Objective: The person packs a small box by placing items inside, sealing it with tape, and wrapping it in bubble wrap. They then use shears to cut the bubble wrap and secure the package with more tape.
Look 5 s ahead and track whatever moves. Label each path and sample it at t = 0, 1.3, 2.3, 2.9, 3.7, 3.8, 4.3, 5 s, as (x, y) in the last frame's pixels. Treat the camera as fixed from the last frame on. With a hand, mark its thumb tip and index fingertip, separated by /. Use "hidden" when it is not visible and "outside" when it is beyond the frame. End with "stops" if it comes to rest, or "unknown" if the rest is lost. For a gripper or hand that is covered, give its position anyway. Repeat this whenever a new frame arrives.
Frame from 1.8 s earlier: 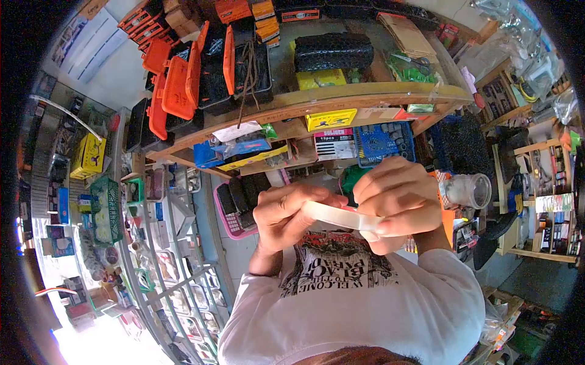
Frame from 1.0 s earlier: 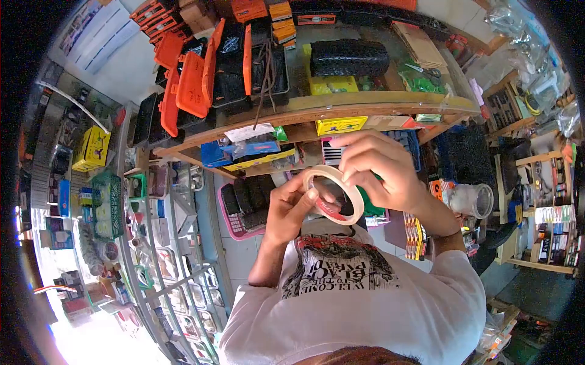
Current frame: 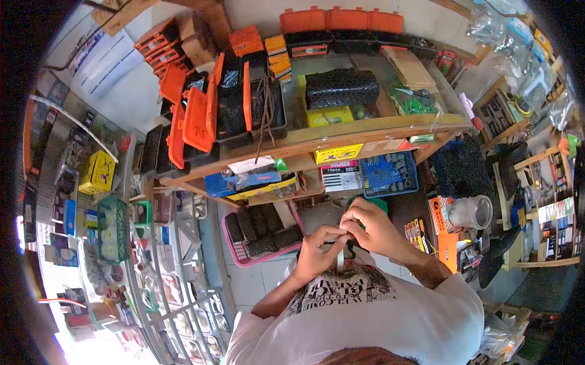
roll of clear tape: (341, 255) (333, 262) (332, 259) (332, 260) (327, 259) (327, 260) (334, 263) (341, 263)
black-handled scissors: (417, 94) (416, 97) (360, 239) (361, 239) (343, 231) (340, 231) (347, 227) (351, 225)
left hand: (343, 239)/(340, 234) (328, 242)/(330, 241) (330, 252)/(333, 238) (319, 240)/(323, 218) (325, 238)/(318, 219) (323, 237)/(314, 219) (327, 243)/(327, 235) (335, 265)/(325, 229)
right hand: (344, 228)/(348, 224) (422, 111)/(417, 91) (388, 243)/(368, 233) (386, 247)/(368, 235) (349, 255)/(339, 228) (342, 253)/(336, 224) (338, 249)/(343, 217) (345, 247)/(346, 213)

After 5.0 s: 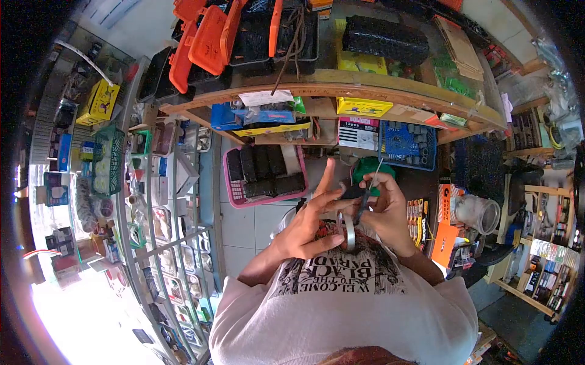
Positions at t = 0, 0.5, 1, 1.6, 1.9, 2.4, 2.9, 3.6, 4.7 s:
roll of clear tape: (347, 232) (351, 230) (350, 231) (347, 239) (346, 237) (341, 234) (348, 237) (341, 229) (348, 154)
black-handled scissors: (369, 191) (378, 193) (378, 201) (380, 212) (378, 202) (381, 227) (384, 230) (408, 185) (449, 75)
left hand: (342, 233)/(341, 190) (346, 231)/(347, 183) (341, 223)/(344, 186) (353, 222)/(353, 214) (349, 214)/(348, 211) (347, 212)/(344, 204) (356, 212)/(356, 208) (347, 215)/(335, 197) (360, 161)/(321, 127)
right hand: (354, 213)/(365, 175) (362, 211)/(378, 176) (360, 214)/(378, 181) (359, 217)/(382, 191) (360, 216)/(378, 179) (397, 254)/(388, 226) (401, 251)/(394, 236) (422, 202)/(419, 179) (383, 209)/(378, 174)

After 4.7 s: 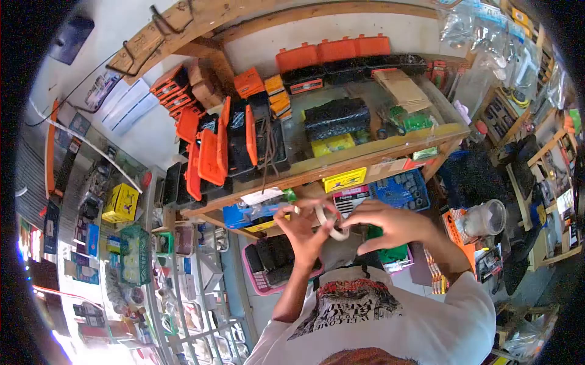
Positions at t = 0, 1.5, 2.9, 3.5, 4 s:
roll of clear tape: (332, 222) (397, 120) stops
black bubble-wrapped package: (336, 119) (336, 119) (328, 117) (328, 107) (331, 114)
left hand: (334, 223)/(297, 207) (397, 147)/(384, 128) (314, 109)/(318, 100) (328, 108)/(319, 104) (332, 104)/(324, 104)
right hand: (359, 251)/(347, 227) (421, 138)/(416, 124) (356, 140)/(348, 108) (340, 146)/(332, 112) (346, 141)/(336, 115)

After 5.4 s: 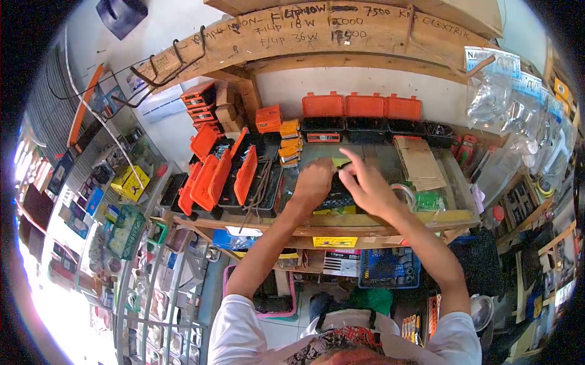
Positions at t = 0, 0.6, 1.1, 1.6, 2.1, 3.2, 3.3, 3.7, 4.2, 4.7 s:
left hand: (331, 170)/(327, 169) (339, 181)/(335, 170) (346, 205)/(331, 169) (346, 201)/(324, 160) (348, 202)/(325, 161) (345, 200)/(326, 166) (345, 200)/(329, 168) (344, 201)/(334, 173) (346, 200)/(333, 173) (337, 199)/(332, 176)
right hand: (341, 177)/(344, 150) (349, 184)/(348, 158) (354, 156)/(350, 139) (341, 161)/(334, 149) (344, 163)/(336, 150) (340, 171)/(329, 158) (342, 173)/(330, 160) (341, 177)/(337, 165) (344, 180)/(343, 169) (340, 193)/(337, 169)

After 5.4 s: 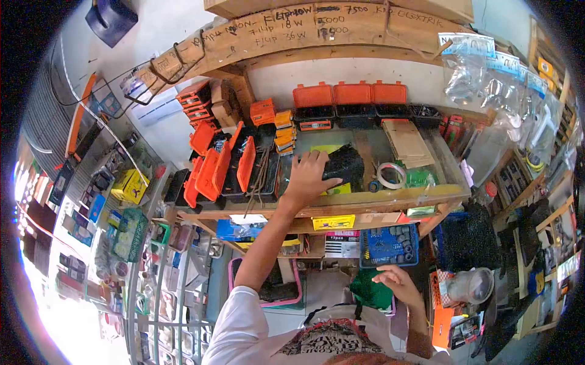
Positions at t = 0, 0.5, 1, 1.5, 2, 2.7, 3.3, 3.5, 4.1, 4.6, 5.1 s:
black bubble-wrapped package: (335, 167) (341, 260) (313, 307) (285, 317) (247, 306) (243, 293) (239, 291) (239, 291) (239, 291) (239, 291) hidden
black bubble wrap sheet: (466, 239) (466, 239) (466, 239) (466, 239) (466, 239) (466, 239) (466, 239) (466, 239) (466, 239) (476, 237) (485, 233)
left hand: (338, 182)/(325, 162) (333, 265)/(329, 242) (301, 306)/(303, 309) (277, 318)/(281, 320) (247, 307)/(244, 304) (240, 292)/(236, 290) (264, 337)/(260, 335) (286, 358)/(287, 359) (283, 299)/(286, 301) (299, 314)/(300, 315) (316, 285)/(316, 283)
right hand: (381, 278)/(378, 270) (346, 302)/(347, 287) (317, 317)/(327, 301) (284, 325)/(292, 317) (271, 332)/(274, 327) (321, 339)/(326, 339) (366, 348)/(369, 347) (366, 350)/(367, 349) (405, 311)/(403, 309) (445, 251)/(448, 253) (487, 228)/(487, 232)

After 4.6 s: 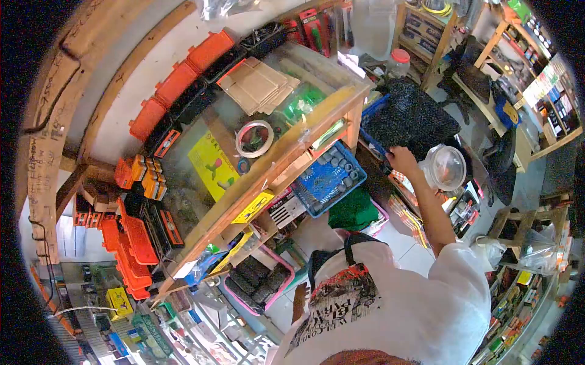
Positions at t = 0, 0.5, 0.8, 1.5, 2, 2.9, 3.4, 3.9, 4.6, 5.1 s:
black-handled scissors: (239, 161) (239, 161) (239, 161) (239, 161) (239, 161) (241, 158) (275, 216) (325, 289) (339, 322) (345, 324)
black bubble wrap sheet: (411, 119) (418, 113) (409, 127) (381, 160) (371, 189) (327, 269) (328, 293) (307, 280) (307, 270) (320, 280)
left hand: (301, 289)/(305, 287) (293, 256)/(293, 253) (329, 219)/(329, 211) (345, 226)/(335, 207) (343, 264)/(342, 261) (321, 315)/(329, 305) (321, 319)/(328, 310) (275, 300)/(288, 288) (318, 294)/(325, 291) (335, 302)/(346, 304)
right hand: (385, 154)/(389, 152) (417, 110)/(420, 112) (372, 154)/(376, 155) (392, 202)/(398, 194) (401, 224)/(409, 214) (244, 154)/(248, 148) (243, 156)/(239, 140) (327, 294)/(315, 277) (339, 329)/(340, 327) (340, 319)/(341, 323)

